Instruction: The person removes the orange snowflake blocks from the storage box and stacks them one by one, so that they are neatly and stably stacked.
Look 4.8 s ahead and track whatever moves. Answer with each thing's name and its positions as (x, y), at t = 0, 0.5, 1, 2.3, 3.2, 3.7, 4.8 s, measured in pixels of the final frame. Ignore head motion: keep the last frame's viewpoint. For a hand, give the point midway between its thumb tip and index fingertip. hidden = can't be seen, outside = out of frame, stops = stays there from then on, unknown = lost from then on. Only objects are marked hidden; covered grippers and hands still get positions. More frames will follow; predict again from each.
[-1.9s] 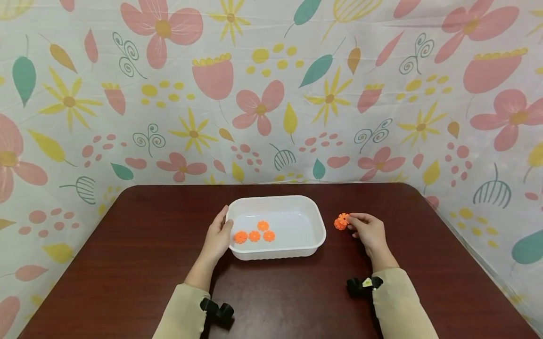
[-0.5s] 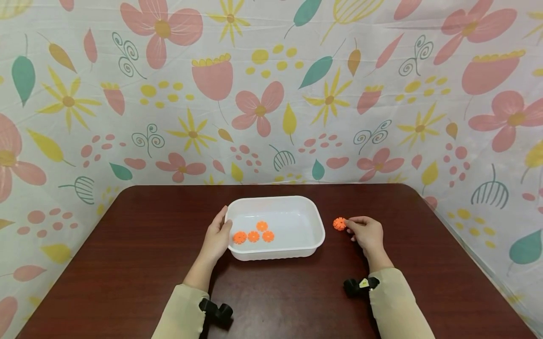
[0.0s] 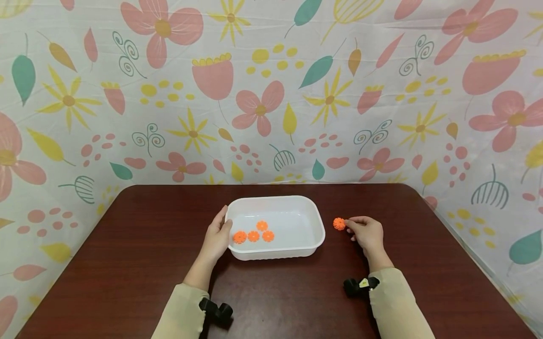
right hand: (356, 220) (355, 215) (338, 206) (286, 214) (278, 231) (278, 238) (281, 235)

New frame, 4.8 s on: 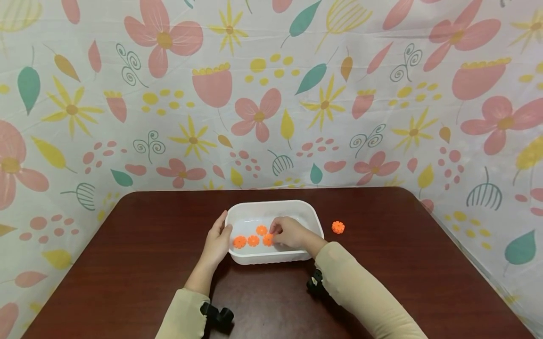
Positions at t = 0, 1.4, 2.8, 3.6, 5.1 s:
orange snowflake block: (268, 240) (271, 231) (287, 214) (302, 208) (324, 214)
right hand: (280, 238) (282, 228) (299, 211) (315, 205) (338, 212)

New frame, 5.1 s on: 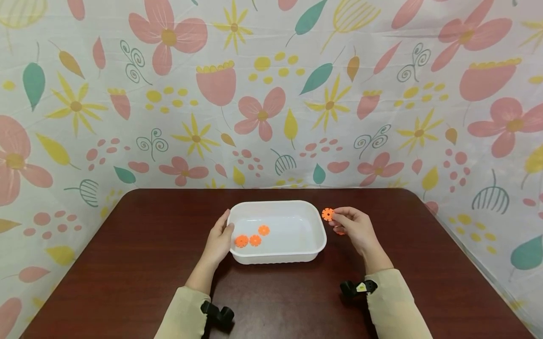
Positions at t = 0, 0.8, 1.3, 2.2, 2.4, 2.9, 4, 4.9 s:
orange snowflake block: (327, 215) (338, 215) (342, 218) (342, 224) stops
right hand: (341, 213) (351, 214) (355, 216) (355, 221) (356, 221) (356, 223) (356, 219) (331, 210)

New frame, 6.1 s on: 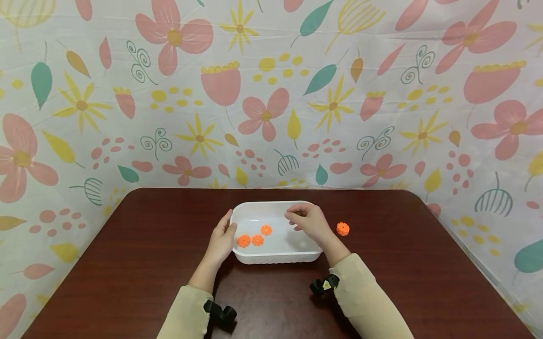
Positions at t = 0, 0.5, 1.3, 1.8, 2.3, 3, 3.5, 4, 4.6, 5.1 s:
orange snowflake block: (243, 241) (243, 241) (243, 241) (243, 241) (242, 240) (245, 241) (246, 241) (248, 235) (257, 230) (269, 223)
right hand: (295, 214) (279, 218) (261, 226) (256, 237) (252, 242) (253, 245) (259, 239) (261, 233) (268, 228) (280, 221)

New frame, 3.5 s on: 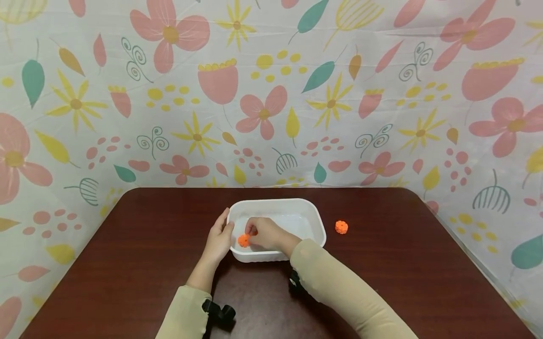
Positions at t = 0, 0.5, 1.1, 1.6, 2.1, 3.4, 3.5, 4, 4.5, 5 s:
orange snowflake block: (244, 240) (247, 235) (255, 229) (268, 223) (278, 218) (315, 208) (317, 209) (329, 213) (335, 214) (341, 217)
right hand: (257, 238) (260, 232) (267, 227) (279, 220) (289, 215) (328, 206) (330, 207) (341, 209) (349, 211) (354, 214)

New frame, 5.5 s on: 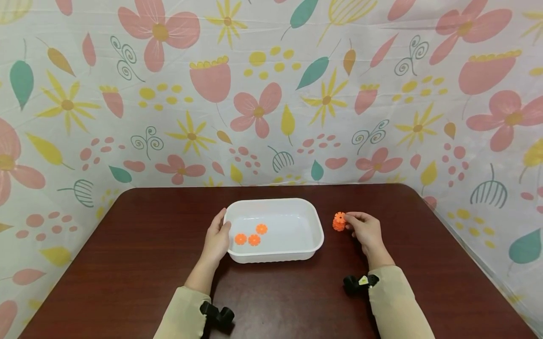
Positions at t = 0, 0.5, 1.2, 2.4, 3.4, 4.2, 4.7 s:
right hand: (354, 215) (354, 216) (355, 219) (336, 206) (298, 208) (274, 214) (272, 220)

